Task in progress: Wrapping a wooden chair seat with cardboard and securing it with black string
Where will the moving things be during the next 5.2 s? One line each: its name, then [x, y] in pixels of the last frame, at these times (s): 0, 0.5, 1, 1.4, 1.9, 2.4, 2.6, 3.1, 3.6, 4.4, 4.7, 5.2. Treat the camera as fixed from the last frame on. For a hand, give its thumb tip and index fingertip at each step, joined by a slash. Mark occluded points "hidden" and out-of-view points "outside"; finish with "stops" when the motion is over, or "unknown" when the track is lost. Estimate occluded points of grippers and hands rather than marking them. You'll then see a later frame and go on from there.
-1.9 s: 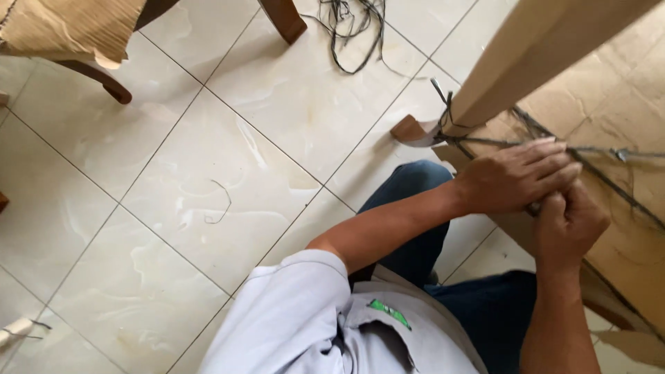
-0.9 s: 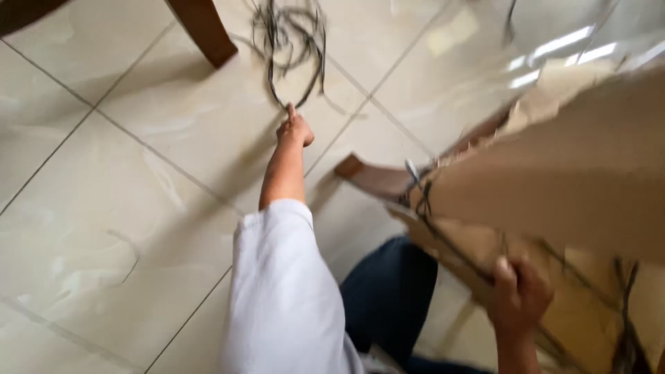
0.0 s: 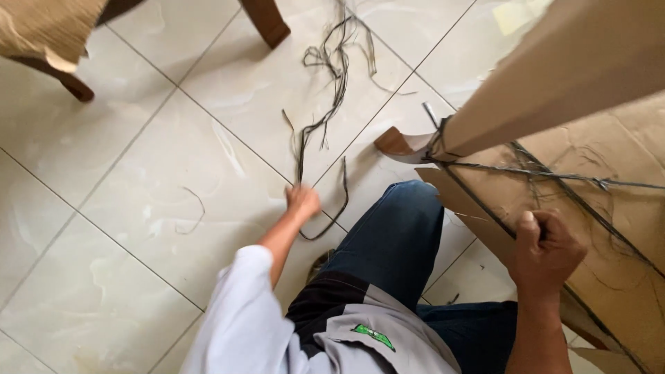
looped black string: [315, 203] [360, 176] stops
long frayed black string: [337, 60] [342, 75] [361, 103] [467, 131] hidden hidden hidden hidden hidden hidden hidden outside
left hand: [317, 201]/[311, 200] [359, 131]/[344, 113] [361, 179]/[357, 167] [343, 231]/[348, 210] unknown
right hand: [531, 217]/[525, 224] [531, 217]/[523, 224] [545, 223]/[541, 227] [558, 238]/[559, 258] outside outside unknown

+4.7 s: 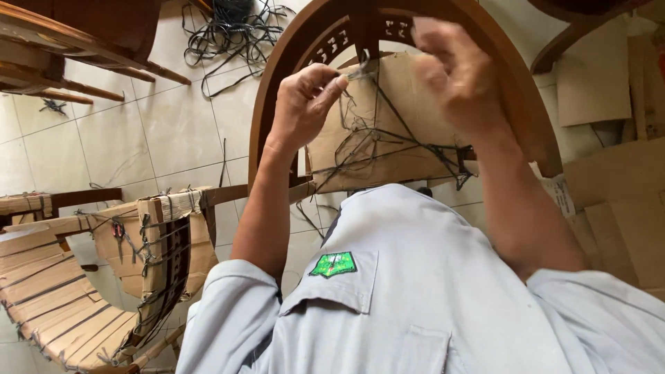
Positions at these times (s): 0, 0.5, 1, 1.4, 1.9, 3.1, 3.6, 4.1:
short black string: [359, 71] [340, 93] [352, 157] [410, 181] [511, 244] [587, 291] [657, 225] [623, 160]
left hand: [345, 84]/[343, 91] [292, 67]/[301, 66] [315, 121]/[317, 125] [379, 154]/[374, 160] [467, 222]/[460, 228] [569, 271]/[558, 285] [543, 243]/[538, 250] [493, 193]/[486, 195]
right hand: [417, 67]/[416, 45] [371, 118]/[375, 116] [377, 173]/[377, 183] [441, 201]/[441, 201] [558, 250]/[558, 271] [616, 304]/[617, 301] outside [638, 167]/[637, 166]

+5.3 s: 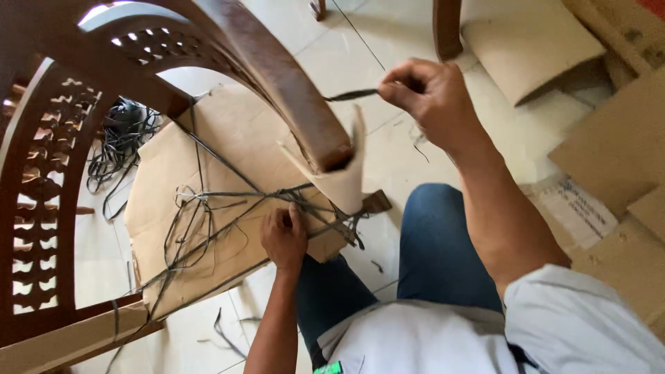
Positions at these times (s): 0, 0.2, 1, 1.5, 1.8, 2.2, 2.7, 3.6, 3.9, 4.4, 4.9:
short black string: [355, 95] [350, 103] [331, 123] [383, 192] [374, 194] [373, 193] [376, 186] [366, 182] [368, 185] [368, 192] [368, 197]
left hand: [293, 207]/[290, 221] [295, 208]/[292, 223] [313, 135]/[311, 138] [350, 216]/[360, 225] [382, 209]/[392, 218] [397, 216]/[395, 226] [377, 206]/[379, 199] [373, 194]/[376, 193] [369, 194]/[369, 188] [368, 206]/[335, 180] [376, 209]/[353, 191]
right hand: [379, 91]/[380, 91] [368, 100]/[369, 97] [383, 118]/[375, 93] [413, 194]/[413, 222] [402, 218]/[401, 235] [387, 205]/[391, 210] [391, 206]/[393, 209] [386, 185]/[393, 201] [394, 185]/[395, 196] [398, 186]/[395, 178] [380, 207]/[385, 193]

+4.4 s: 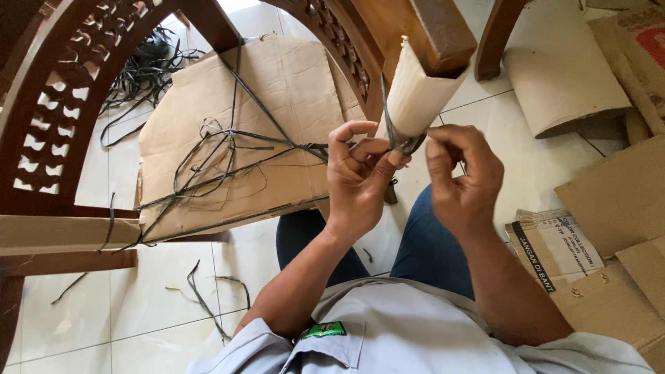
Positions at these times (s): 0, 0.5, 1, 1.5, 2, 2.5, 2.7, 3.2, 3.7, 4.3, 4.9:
short black string: [400, 143] [401, 149] [408, 155] [404, 146] [409, 150] [404, 142] [405, 142] [404, 147] [404, 151] [397, 144] [410, 141]
left hand: [397, 155]/[370, 128] [402, 162]/[382, 144] [400, 157]/[402, 156] [405, 155]/[404, 157] [403, 153]/[399, 155] [393, 146]/[396, 149] [401, 148]/[400, 151] [401, 154]/[399, 155] [401, 154]/[393, 154] [395, 151]/[371, 153] [402, 145]/[403, 138]
right hand: [430, 141]/[428, 133] [411, 154]/[415, 147] [422, 168]/[423, 169] [415, 155]/[410, 169] [424, 157]/[420, 169] [411, 167]/[409, 174] [411, 168]/[408, 178] [419, 154]/[412, 164] [418, 154]/[419, 158] [426, 154]/[425, 149] [426, 135]/[429, 135]

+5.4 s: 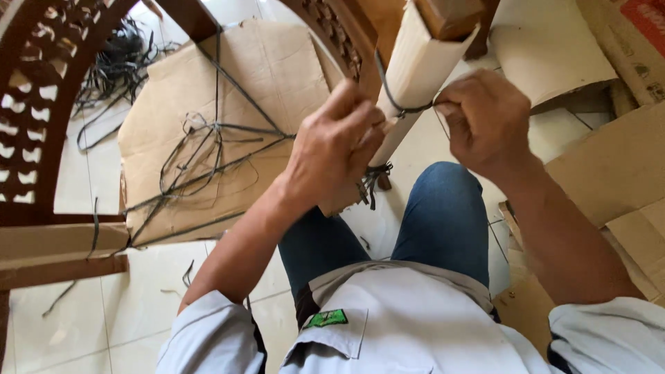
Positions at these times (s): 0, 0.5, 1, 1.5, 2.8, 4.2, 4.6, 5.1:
long frayed black string: [193, 154] [193, 154] [193, 154] [181, 143] [308, 208] [435, 181] [410, 161] [354, 98]
left hand: [382, 125]/[383, 121] [397, 123]/[391, 124] [273, 165]/[277, 165] [206, 136]/[206, 140] [245, 226]/[247, 161] [348, 205]/[354, 211] [323, 124]/[321, 111] [318, 98]/[325, 98]
right hand: [439, 99]/[444, 104] [444, 86]/[450, 94] [451, 142]/[444, 138] [401, 184]/[396, 181] [339, 195]/[352, 204] [455, 120]/[448, 128] [403, 99]/[399, 104] [417, 94]/[419, 98]

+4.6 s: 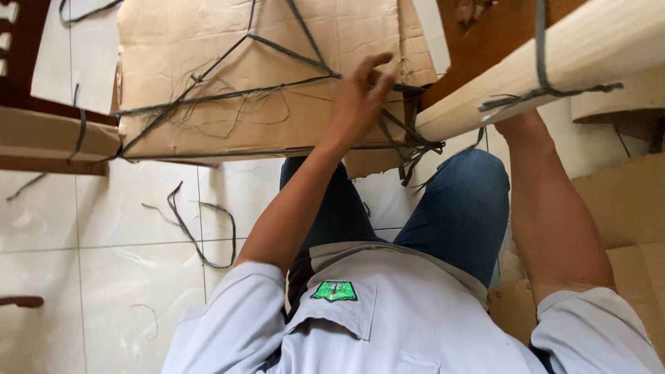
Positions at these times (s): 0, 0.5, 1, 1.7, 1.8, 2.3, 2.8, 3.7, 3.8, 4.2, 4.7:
long frayed black string: [473, 143] [432, 51] [402, 105] [436, 138] [436, 137] [434, 139] [432, 140] [438, 135] [439, 138] [434, 141] [432, 140]
left hand: [392, 75]/[391, 58] [399, 40]/[402, 42] [343, 130]/[345, 142] [442, 180]/[434, 186] [440, 179]/[433, 187] [432, 157]/[425, 166] [430, 154]/[420, 163] [431, 147]/[438, 160] [434, 147]/[438, 161] [430, 149]/[423, 158] [426, 154]/[423, 159]
right hand: [486, 69]/[481, 74] [496, 67]/[496, 72] [506, 156]/[490, 176] [462, 164]/[455, 168] [442, 164]/[441, 166] [430, 181]/[428, 194] [441, 164]/[437, 172] [445, 148]/[437, 150] [452, 149]/[441, 149] [442, 166]/[433, 177] [443, 150]/[437, 150]

